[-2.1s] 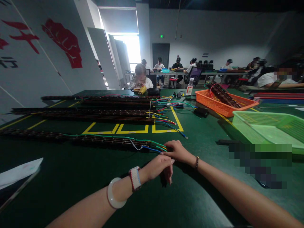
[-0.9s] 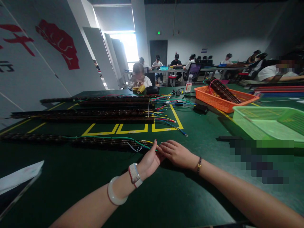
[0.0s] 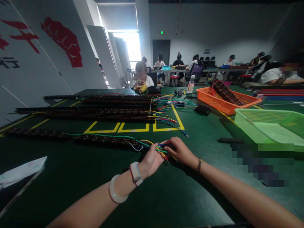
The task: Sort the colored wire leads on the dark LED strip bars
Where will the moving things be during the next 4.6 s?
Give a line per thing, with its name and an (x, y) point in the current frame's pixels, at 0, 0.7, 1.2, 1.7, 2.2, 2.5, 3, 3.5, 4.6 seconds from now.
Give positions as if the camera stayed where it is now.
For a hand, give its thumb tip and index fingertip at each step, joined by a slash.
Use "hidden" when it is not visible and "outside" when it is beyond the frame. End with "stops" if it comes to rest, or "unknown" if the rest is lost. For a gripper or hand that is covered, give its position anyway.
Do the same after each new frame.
right hand: (165, 149)/(165, 146) (163, 147)/(162, 146) (159, 147)/(158, 152) (162, 144)/(161, 151) (161, 148)/(163, 152) (166, 149)/(164, 146) (166, 152)/(162, 150) (165, 151)/(158, 145) (177, 166)/(169, 148)

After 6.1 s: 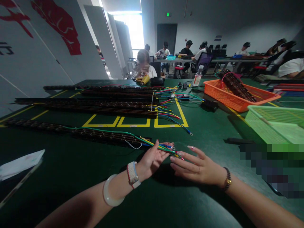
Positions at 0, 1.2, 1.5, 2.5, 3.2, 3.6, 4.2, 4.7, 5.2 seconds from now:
right hand: (181, 171)/(173, 171) (185, 174)/(178, 170) (186, 148)/(182, 145) (180, 140)/(175, 136) (177, 161)/(173, 160) (178, 163)/(169, 160) (178, 150)/(173, 146) (176, 141)/(176, 142) (176, 143)/(175, 142)

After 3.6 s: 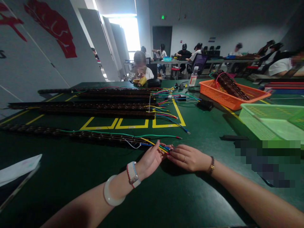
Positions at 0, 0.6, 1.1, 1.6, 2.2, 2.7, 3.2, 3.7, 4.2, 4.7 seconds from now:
right hand: (176, 161)/(168, 159) (176, 148)/(172, 145) (174, 140)/(174, 141) (174, 142)/(173, 141) (172, 170)/(178, 163) (171, 165)/(178, 164) (176, 148)/(181, 151) (174, 146)/(181, 150) (173, 147)/(181, 150) (172, 162)/(176, 159)

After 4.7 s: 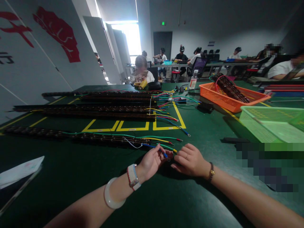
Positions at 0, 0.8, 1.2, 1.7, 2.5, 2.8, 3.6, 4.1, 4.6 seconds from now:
left hand: (160, 145)/(163, 151) (164, 146)/(170, 153) (171, 153)/(172, 169) (172, 154)/(172, 170) (172, 154)/(172, 170) (171, 154)/(172, 171) (172, 154)/(172, 171) (171, 152)/(172, 169) (171, 150)/(175, 165)
right hand: (172, 165)/(176, 161) (172, 152)/(174, 153) (172, 155)/(173, 155) (172, 159)/(173, 159) (171, 157)/(175, 157) (176, 145)/(177, 147) (171, 137)/(171, 139) unknown

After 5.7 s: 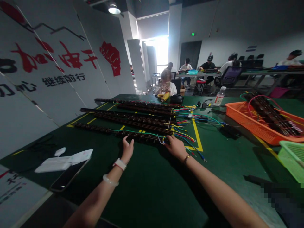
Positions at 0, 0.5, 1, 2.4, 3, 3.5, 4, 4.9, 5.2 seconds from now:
dark LED strip bar bundle with white tie and long colored leads: (123, 134) (126, 131) (129, 127) (130, 126) (130, 126) (130, 124) stops
dark LED strip bar with red, yellow and blue leads: (125, 117) (125, 117) (125, 117) (125, 117) (130, 114) (131, 108) (127, 114) (120, 118) (117, 133)
left hand: (132, 140)/(128, 136) (140, 134)/(132, 130) (142, 129)/(136, 127) (143, 129)/(139, 125) stops
right hand: (164, 144)/(166, 139) (168, 141)/(169, 135) (168, 140)/(170, 135) (174, 125)/(177, 126) (175, 118)/(178, 120) (169, 103)/(176, 108) (161, 110)/(169, 116) (160, 127)/(165, 133) (163, 149)/(168, 153)

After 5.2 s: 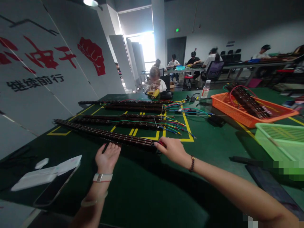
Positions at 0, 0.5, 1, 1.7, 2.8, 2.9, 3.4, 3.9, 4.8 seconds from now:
left hand: (107, 144)/(111, 139) (119, 159)/(124, 152) (182, 175)/(188, 185) (182, 165)/(191, 176) (171, 156)/(179, 159) (171, 156)/(179, 158) (171, 156)/(179, 156) (170, 155)/(181, 159) (172, 157)/(181, 160)
right hand: (155, 144)/(161, 147) (165, 158)/(166, 159) (171, 161)/(170, 158) (172, 165)/(174, 163) (174, 163)/(175, 165) (174, 163)/(173, 164) (174, 166)/(169, 159) (181, 166)/(181, 160) (177, 146)/(181, 151)

